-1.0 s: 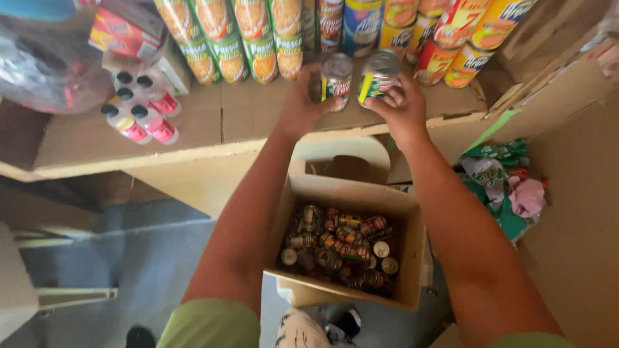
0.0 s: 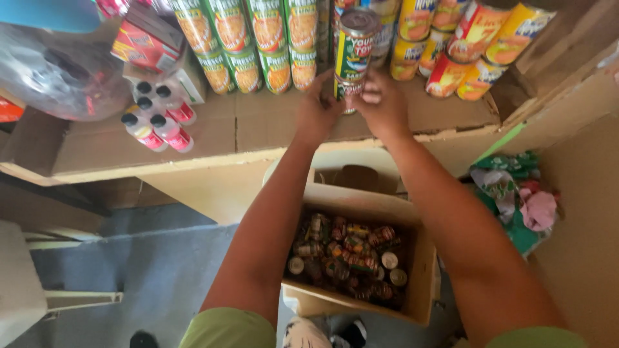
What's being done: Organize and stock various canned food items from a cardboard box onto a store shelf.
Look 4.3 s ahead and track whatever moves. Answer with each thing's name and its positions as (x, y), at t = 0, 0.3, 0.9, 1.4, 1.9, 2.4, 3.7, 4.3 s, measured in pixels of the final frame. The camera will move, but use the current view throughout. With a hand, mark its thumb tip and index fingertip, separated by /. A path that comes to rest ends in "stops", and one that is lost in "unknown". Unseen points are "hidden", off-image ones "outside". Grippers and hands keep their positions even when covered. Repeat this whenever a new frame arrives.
Young's Town sardine can: (348, 94) (345, 79) (336, 57) hidden hidden hidden hidden (337, 56)
Young's Town sardine can: (355, 46) (348, 28) (339, 25) hidden hidden hidden hidden (340, 21)
Young's Town sardine can: hidden hidden hidden hidden hidden (347, 256) (372, 173) (358, 85)
Young's Town sardine can: hidden hidden hidden hidden hidden (366, 262) (419, 179) (417, 89)
left hand: (350, 103)/(331, 72) (336, 99)/(326, 86) (335, 94)/(331, 86) (366, 190)/(371, 181) (313, 245)/(318, 238) (345, 249)/(349, 242) (382, 176)/(380, 157) (369, 94)/(349, 64)
right hand: (349, 95)/(362, 63) (344, 84)/(356, 60) (336, 74)/(353, 43) (372, 202)/(373, 196) (359, 286)/(360, 276) (356, 270)/(363, 246) (433, 186)/(424, 156) (404, 102)/(426, 63)

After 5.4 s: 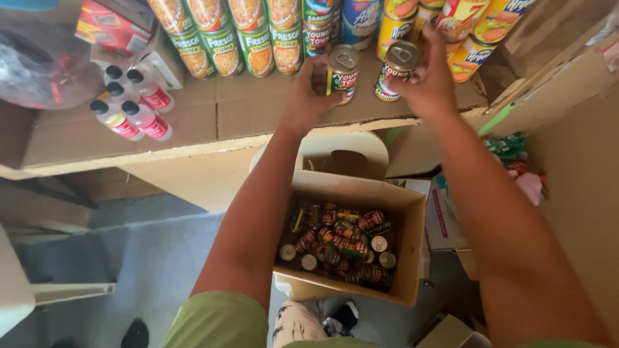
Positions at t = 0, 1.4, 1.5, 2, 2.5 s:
Young's Town sardine can: (341, 74) (345, 54) (344, 49) (342, 31) hidden
Young's Town sardine can: (397, 71) (354, 0) outside hidden hidden
left hand: (344, 94)/(331, 60) (336, 92)/(335, 81) (334, 91)/(334, 79) (333, 89)/(333, 78) (334, 214)/(341, 202)
right hand: (387, 82)/(416, 31) (340, 51)/(354, 19) (341, 42)/(358, 10) (349, 60)/(376, 28) (351, 223)/(351, 216)

